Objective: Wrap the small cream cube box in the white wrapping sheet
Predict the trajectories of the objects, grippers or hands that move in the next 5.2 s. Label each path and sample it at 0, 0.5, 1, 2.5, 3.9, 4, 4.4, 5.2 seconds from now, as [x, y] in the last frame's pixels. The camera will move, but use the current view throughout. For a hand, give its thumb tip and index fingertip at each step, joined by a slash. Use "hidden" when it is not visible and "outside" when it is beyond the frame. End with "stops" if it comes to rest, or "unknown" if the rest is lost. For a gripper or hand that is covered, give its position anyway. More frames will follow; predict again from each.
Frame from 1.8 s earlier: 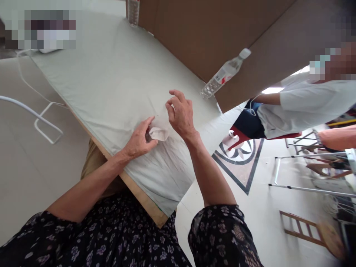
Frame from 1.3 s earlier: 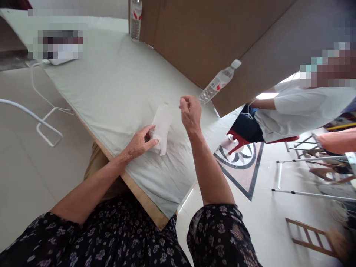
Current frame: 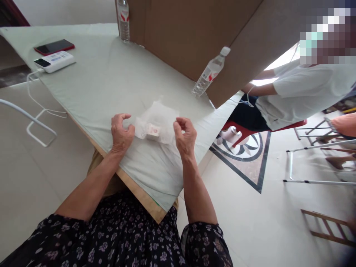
small cream cube box: [153, 132] [153, 132] [153, 132] [153, 132] [153, 132] [158, 131] [185, 127] [150, 134]
white wrapping sheet: [157, 124] [162, 126] [156, 129] [153, 132] stops
left hand: [130, 126]/[131, 118] [157, 128]/[158, 130] [141, 139]/[143, 131] [148, 150]/[146, 129] [148, 146]/[145, 127] stops
right hand: [174, 123]/[174, 118] [164, 136]/[157, 133] [164, 139]/[160, 136] [170, 134]/[172, 123] [170, 124]/[171, 117] [179, 125]/[183, 116] [181, 131]/[186, 123] [156, 136]/[157, 124]

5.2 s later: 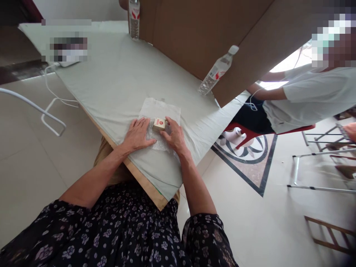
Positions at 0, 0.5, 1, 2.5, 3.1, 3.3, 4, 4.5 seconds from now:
white wrapping sheet: [160, 122] [160, 122] [162, 119] [162, 118] [163, 118] [163, 118] [161, 118] [168, 117]
left hand: [154, 140]/[151, 120] [154, 138]/[151, 121] [153, 128]/[152, 129] [157, 122]/[155, 124] [155, 124]/[152, 124] [149, 122]/[147, 123] [144, 124]/[136, 124] [151, 122]/[149, 122]
right hand: [162, 131]/[164, 119] [162, 143]/[159, 146] [161, 136]/[164, 134] [166, 123]/[166, 126] [159, 129]/[157, 128] [157, 131]/[155, 125] stops

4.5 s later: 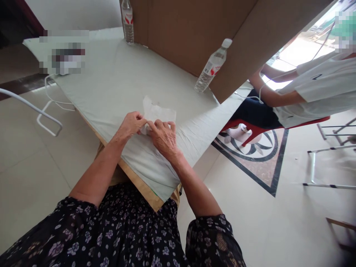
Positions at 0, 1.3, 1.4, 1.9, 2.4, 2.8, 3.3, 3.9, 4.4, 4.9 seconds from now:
white wrapping sheet: [158, 116] [163, 122] [163, 121] [164, 122] [164, 122] [162, 119] [158, 117] [157, 117] [158, 119] [159, 120]
left hand: [145, 122]/[143, 122] [154, 129]/[155, 127] [154, 129]/[155, 128] [154, 129]/[156, 128] [154, 130]/[156, 128] [154, 130]/[155, 129] [154, 130]/[155, 130] [156, 131]/[157, 122] [155, 132]/[157, 118] [155, 132]/[159, 126]
right hand: [151, 129]/[148, 124] [169, 128]/[177, 125] [168, 129]/[175, 127] [170, 131]/[175, 128] [169, 128]/[180, 119] [163, 128]/[169, 116] [156, 130]/[159, 117] [157, 137]/[155, 119] [162, 125]/[160, 112] [162, 119]/[166, 115]

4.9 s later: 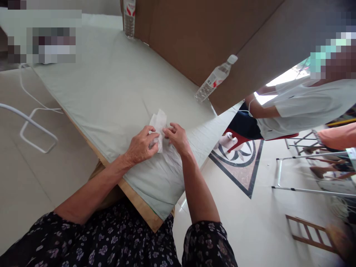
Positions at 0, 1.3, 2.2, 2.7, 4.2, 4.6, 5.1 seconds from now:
small cream cube box: [155, 138] [153, 145] [154, 144] [156, 144] [150, 144] [149, 143] [150, 139]
white wrapping sheet: [158, 128] [154, 142] [155, 138] [156, 138] [151, 141] [149, 140] [150, 136]
left hand: [154, 142]/[159, 135] [153, 142]/[151, 136] [157, 142]/[157, 133] [158, 142]/[157, 132] [153, 135]/[153, 131] [151, 132]/[152, 133] [146, 132]/[148, 126]
right hand: [162, 128]/[166, 123] [155, 145]/[153, 137] [157, 140]/[158, 134] [153, 146]/[154, 136] [155, 133]/[154, 135] [151, 143]/[150, 136] [149, 141]/[148, 134]

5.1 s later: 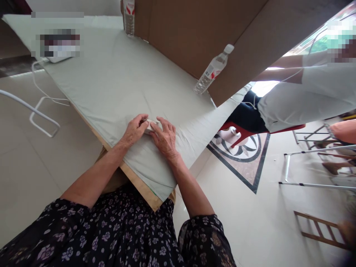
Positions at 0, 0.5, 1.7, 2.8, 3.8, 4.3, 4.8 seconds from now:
white wrapping sheet: [151, 127] [151, 127] [151, 126] [154, 124] [159, 115] [154, 116] [154, 118]
left hand: [147, 122]/[149, 117] [145, 120]/[147, 115] [151, 128]/[148, 114] [153, 130]/[153, 114] [150, 123]/[150, 118] [142, 115]/[141, 122] [133, 117]/[134, 107]
right hand: [151, 132]/[149, 125] [153, 133]/[157, 122] [157, 119]/[154, 122] [163, 108]/[161, 117] [171, 106]/[169, 106] [151, 125]/[149, 124] [165, 124]/[163, 120]

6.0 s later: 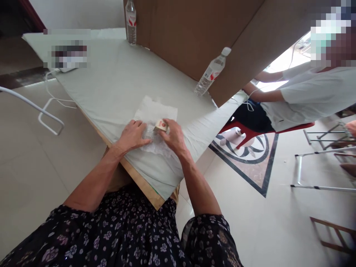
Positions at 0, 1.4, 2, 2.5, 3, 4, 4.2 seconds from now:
small cream cube box: [161, 127] [190, 129] [191, 128] [164, 125] [157, 129] stops
left hand: [150, 140]/[148, 129] [144, 135]/[141, 126] [149, 138]/[150, 129] [150, 139]/[148, 120] [150, 139]/[149, 121] [149, 135]/[149, 123] [151, 139]/[151, 128]
right hand: [160, 129]/[161, 119] [164, 135]/[166, 127] [185, 130]/[193, 120] [161, 130]/[164, 117] [155, 134]/[155, 121] [160, 143]/[156, 145] [161, 136]/[158, 138]

